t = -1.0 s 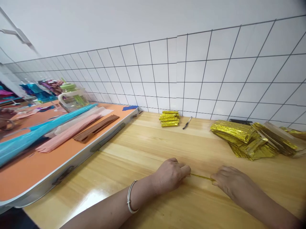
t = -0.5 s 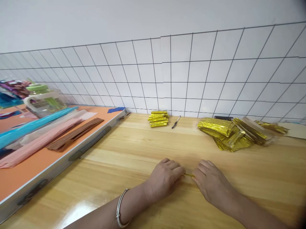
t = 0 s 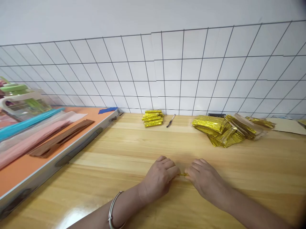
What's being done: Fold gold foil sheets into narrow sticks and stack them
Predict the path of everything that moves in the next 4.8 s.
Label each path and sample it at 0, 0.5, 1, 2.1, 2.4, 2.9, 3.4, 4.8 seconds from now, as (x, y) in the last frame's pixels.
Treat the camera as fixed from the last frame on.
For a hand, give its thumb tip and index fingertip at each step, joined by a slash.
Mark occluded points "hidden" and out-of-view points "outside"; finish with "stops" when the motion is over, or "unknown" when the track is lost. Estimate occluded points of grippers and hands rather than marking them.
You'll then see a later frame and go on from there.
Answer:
folded gold foil strip: (183, 174) (183, 167) (183, 162) (182, 170) (186, 168) (188, 144) (184, 147) (191, 141)
left hand: (174, 173)/(177, 178) (172, 166)/(175, 169) (164, 163)/(170, 161) (172, 171)/(177, 171) (181, 172)/(181, 172) (181, 143)/(181, 145) (173, 145)/(176, 146) (179, 145)/(182, 144)
right hand: (187, 176)/(191, 181) (193, 168)/(192, 170) (196, 164)/(196, 164) (187, 171)/(186, 169) (193, 167)/(194, 176) (194, 145)/(199, 149) (192, 150)/(192, 152) (196, 140)/(196, 137)

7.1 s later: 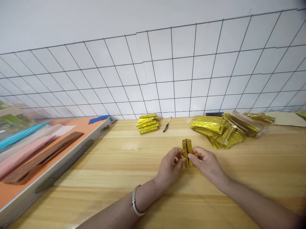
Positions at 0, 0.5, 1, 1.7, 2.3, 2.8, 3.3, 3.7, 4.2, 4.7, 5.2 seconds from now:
folded gold foil strip: (187, 153) (185, 157) (185, 155) (186, 154) (186, 153) (184, 155) (184, 157) (184, 159) stops
left hand: (184, 158)/(185, 156) (186, 157)/(183, 153) (183, 154)/(181, 149) (183, 155)/(177, 140) (178, 153)/(179, 145) (178, 152)/(178, 150) (177, 149)/(177, 149) (177, 148)/(176, 147) (177, 147)/(176, 147) (178, 146)/(175, 147) (179, 149)/(178, 144)
right hand: (189, 155)/(189, 157) (190, 158)/(191, 161) (191, 155)/(194, 149) (193, 157)/(191, 149) (194, 157)/(191, 149) (192, 160)/(188, 153) (191, 162)/(187, 156) (191, 163)/(186, 156) (190, 165)/(185, 158) stops

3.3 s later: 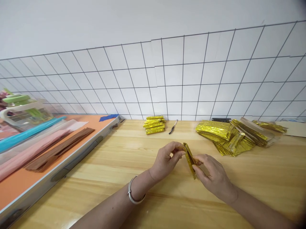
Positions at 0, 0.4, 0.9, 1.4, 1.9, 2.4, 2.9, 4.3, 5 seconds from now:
folded gold foil strip: (190, 160) (190, 162) (188, 163) (188, 164) (189, 164) (188, 164) (187, 166) (197, 152) (195, 158)
left hand: (184, 152)/(184, 152) (184, 151)/(183, 150) (184, 150)/(183, 149) (185, 149)/(182, 149) (186, 152)/(184, 147) (186, 152)/(184, 146) (185, 153)/(187, 146) (190, 162)/(185, 161) (191, 166)/(189, 167)
right hand: (197, 166)/(193, 159) (196, 167)/(192, 160) (195, 169)/(191, 161) (194, 169)/(191, 161) (193, 170)/(191, 161) (193, 170)/(190, 161) (193, 171)/(189, 162) (206, 149)/(209, 142) (199, 160)/(197, 149)

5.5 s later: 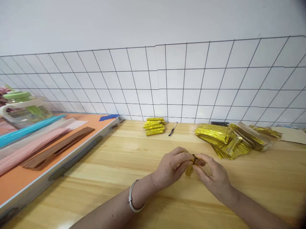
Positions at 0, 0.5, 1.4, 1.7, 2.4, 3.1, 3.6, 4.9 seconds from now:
folded gold foil strip: (191, 165) (191, 166) (190, 161) (191, 162) (190, 162) (191, 161) stops
left hand: (189, 163)/(194, 160) (190, 164)/(193, 158) (189, 164)/(193, 156) stops
right hand: (197, 166)/(196, 156) (198, 167)/(196, 161) (199, 165)/(194, 162) (199, 163)/(194, 162) (199, 162)/(193, 162) (198, 161)/(195, 160) stops

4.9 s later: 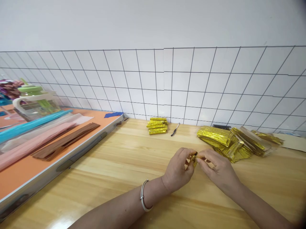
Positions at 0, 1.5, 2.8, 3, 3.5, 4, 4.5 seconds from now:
left hand: (190, 163)/(196, 155) (193, 163)/(193, 160) (192, 165)/(193, 161) (190, 163)/(191, 161) (189, 164)/(190, 156) (188, 162)/(190, 157) (188, 162)/(190, 159)
right hand: (201, 160)/(198, 161) (203, 160)/(202, 163) (199, 160)/(197, 153) (198, 160)/(197, 154) (204, 154)/(202, 150) (203, 159)/(201, 153) (201, 164)/(199, 158)

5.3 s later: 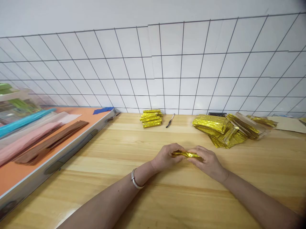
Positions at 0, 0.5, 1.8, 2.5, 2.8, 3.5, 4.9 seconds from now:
folded gold foil strip: (187, 155) (187, 158) (187, 157) (186, 158) (187, 157) (183, 154) (178, 155)
left hand: (184, 157)/(185, 153) (184, 161)/(187, 154) (179, 158)/(182, 154) (183, 161)/(185, 155) (181, 160)/(184, 153) (183, 155)/(182, 151) (170, 156)/(174, 154)

